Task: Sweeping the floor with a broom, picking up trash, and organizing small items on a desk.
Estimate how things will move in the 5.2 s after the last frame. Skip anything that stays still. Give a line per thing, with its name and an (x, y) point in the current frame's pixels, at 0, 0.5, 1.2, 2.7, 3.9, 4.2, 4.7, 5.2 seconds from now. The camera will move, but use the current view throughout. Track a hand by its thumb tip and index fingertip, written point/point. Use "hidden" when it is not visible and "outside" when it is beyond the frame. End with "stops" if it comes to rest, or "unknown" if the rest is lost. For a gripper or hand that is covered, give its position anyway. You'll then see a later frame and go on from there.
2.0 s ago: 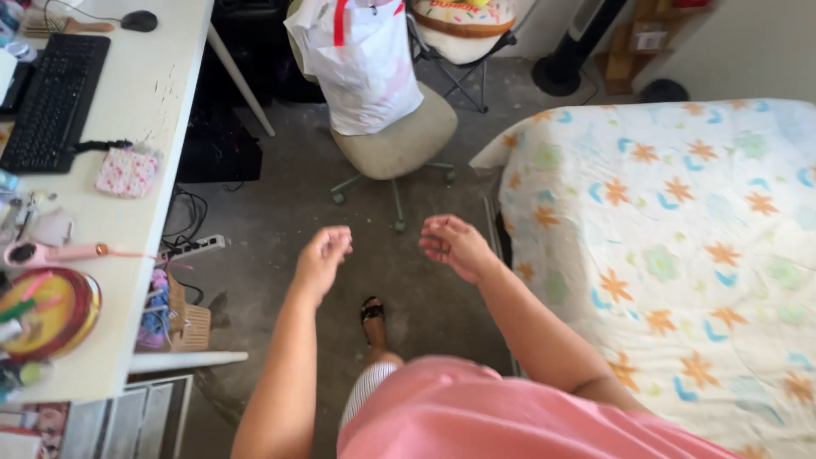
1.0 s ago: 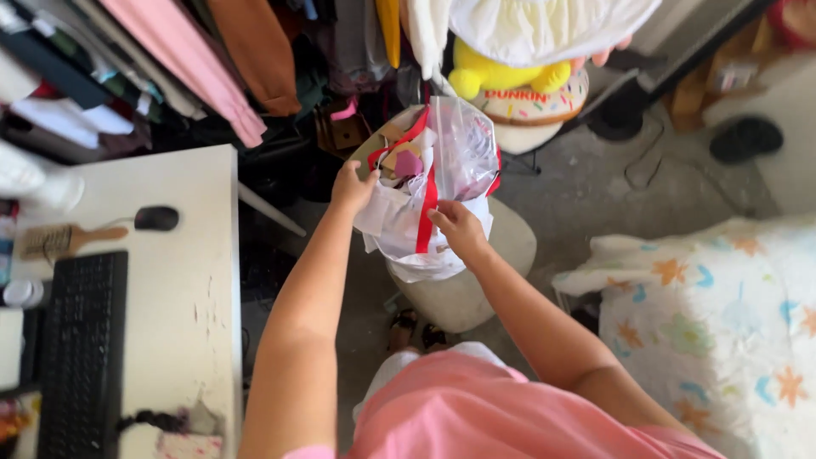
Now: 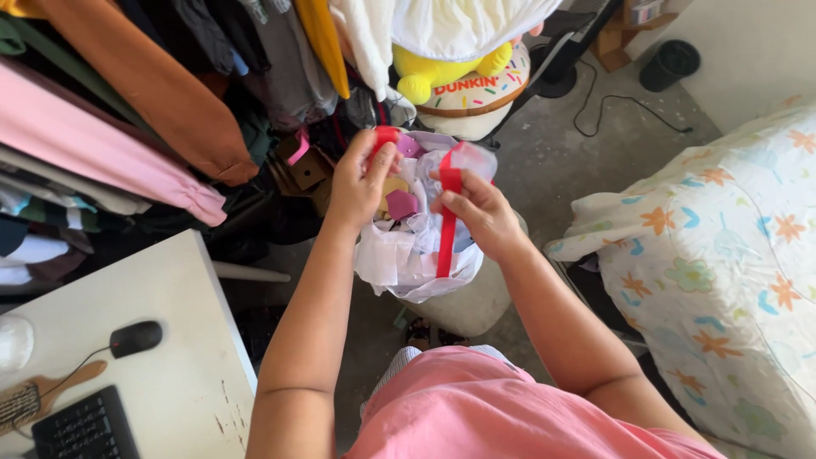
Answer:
white tote bag with red handles: (421, 223) (444, 232) (482, 279) (482, 271) (629, 242) (695, 186) (758, 62) (713, 20)
left hand: (392, 145)/(396, 140) (441, 203)/(438, 188) (511, 278)/(509, 214) (497, 299)/(512, 279) (675, 128)/(678, 183) (780, 32)/(774, 98) outside outside
right hand: (441, 194)/(436, 190) (436, 192)/(449, 180) (508, 252)/(531, 261) (568, 292)/(564, 285) (720, 266)/(719, 232) (775, 187)/(752, 204) outside (792, 6)/(779, 18)

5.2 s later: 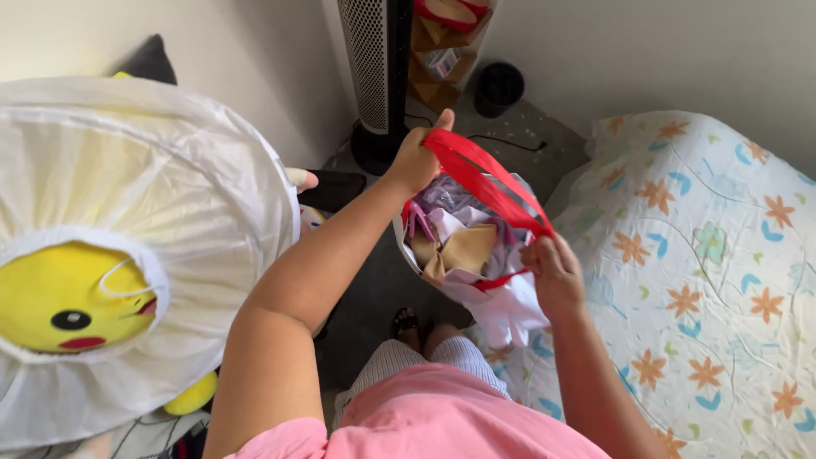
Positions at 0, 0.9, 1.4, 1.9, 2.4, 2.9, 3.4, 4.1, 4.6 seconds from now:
white tote bag with red handles: (472, 249) (349, 153) (327, 155) (317, 143) (331, 156) (331, 156) hidden hidden hidden
left hand: (449, 112)/(441, 168) (316, 102)/(316, 126) (316, 156)/(311, 158) (312, 147)/(315, 153) (281, 222)/(284, 212) outside outside outside outside
right hand: (543, 238)/(535, 259) (367, 191)/(372, 189) (318, 173)/(330, 173) (308, 179)/(322, 174) (328, 218)/(326, 213) (315, 449)/(298, 449) outside outside outside

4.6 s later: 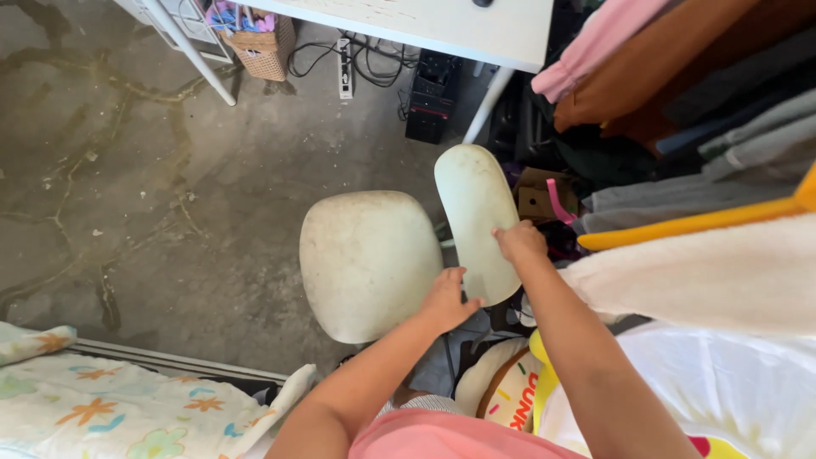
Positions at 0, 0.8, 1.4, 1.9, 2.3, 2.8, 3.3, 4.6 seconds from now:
pale green swivel chair: (402, 255) (367, 228) (313, 154) (306, 89) (299, 79) (279, 61) (245, 43) (234, 28)
left hand: (479, 300)/(463, 272) (400, 318)/(405, 270) (251, 204)/(274, 181) (229, 99)/(250, 91) (214, 64)/(239, 58) (194, 42)/(222, 38) (171, 32)/(197, 27) (176, 49)/(200, 32)
right hand: (497, 231)/(523, 232) (436, 266)/(452, 265) (344, 202)/(347, 171) (310, 121)/(317, 99) (295, 98)/(303, 74) (265, 70)/(273, 49) (242, 54)/(248, 36) outside

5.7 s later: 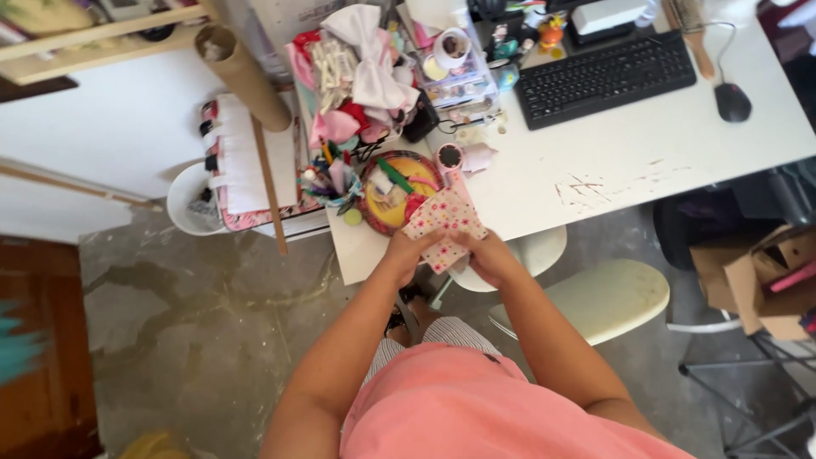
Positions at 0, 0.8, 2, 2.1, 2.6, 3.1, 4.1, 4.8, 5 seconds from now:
pink floral fabric piece: (445, 228) (408, 194) (474, 165) (493, 157) (445, 154) (523, 190) (499, 176) stops
black ruffled hair clip: hidden (386, 8) (332, 64) stops
red checkered fabric piece: (416, 207) (374, 179) (429, 165) (442, 173) hidden hidden hidden hidden hidden
purple fabric and clear plastic scrap: hidden hidden (469, 209) (483, 202) (503, 207) (563, 187) (492, 182) (493, 169) (493, 169)
small pink keychain charm: hidden hidden hidden hidden hidden hidden (533, 140) (508, 143) (474, 140)
left hand: (446, 233)/(430, 217) (406, 199)/(396, 194) (434, 180)/(426, 154) (434, 173)/(432, 152) (438, 158)/(431, 149) (515, 190)/(514, 173) (479, 188)/(481, 180) (511, 157)/(499, 141) (469, 152)/(468, 144)
right hand: (448, 231)/(450, 224) (408, 34)/(406, 11) (494, 164)/(492, 156) (509, 157)/(505, 149) (498, 196)/(497, 192) (562, 190)/(565, 179) (535, 154)/(542, 143) (508, 155)/(508, 142) (481, 153)/(482, 142)

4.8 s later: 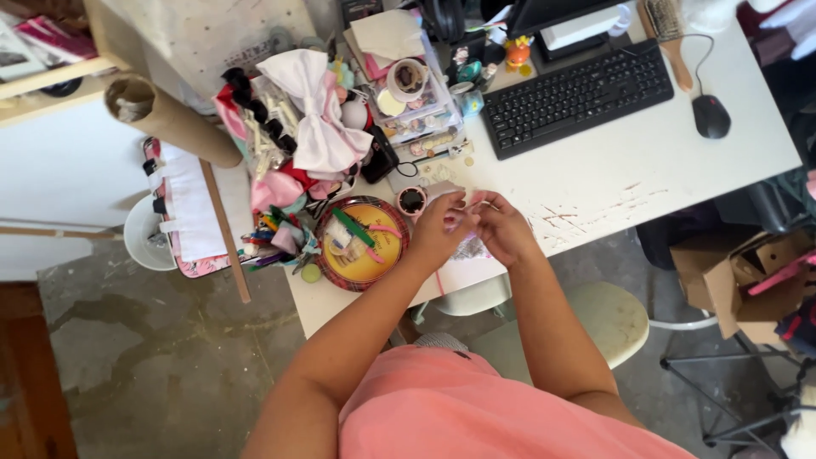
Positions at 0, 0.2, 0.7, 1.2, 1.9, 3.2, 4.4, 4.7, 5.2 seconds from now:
purple fabric and clear plastic scrap: (467, 244) (467, 244) (467, 244) (467, 244) (474, 217) (457, 236) hidden hidden hidden
small pink keychain charm: (473, 207) (436, 204) (431, 200) (466, 172) (464, 175) (464, 175) hidden hidden hidden
left hand: (477, 218)/(465, 198) (433, 209)/(432, 199) (426, 220)/(417, 204) (449, 244)/(449, 230) (473, 262)/(466, 238) (432, 304)/(439, 296) outside outside outside
right hand: (476, 211)/(475, 195) (446, 213)/(446, 199) (436, 196)/(432, 191) (467, 168)/(471, 164) (474, 222)/(486, 199) (488, 302)/(497, 292) outside outside outside

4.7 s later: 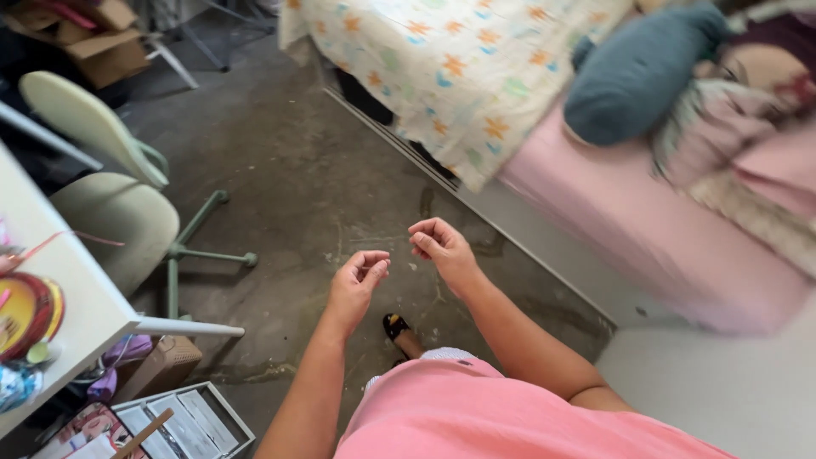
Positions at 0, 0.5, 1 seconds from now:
left hand: (383, 261)/(387, 255) (474, 287)/(478, 282) (531, 299)/(534, 293)
right hand: (416, 235)/(411, 228) (546, 287)/(542, 278) (588, 304)/(583, 293)

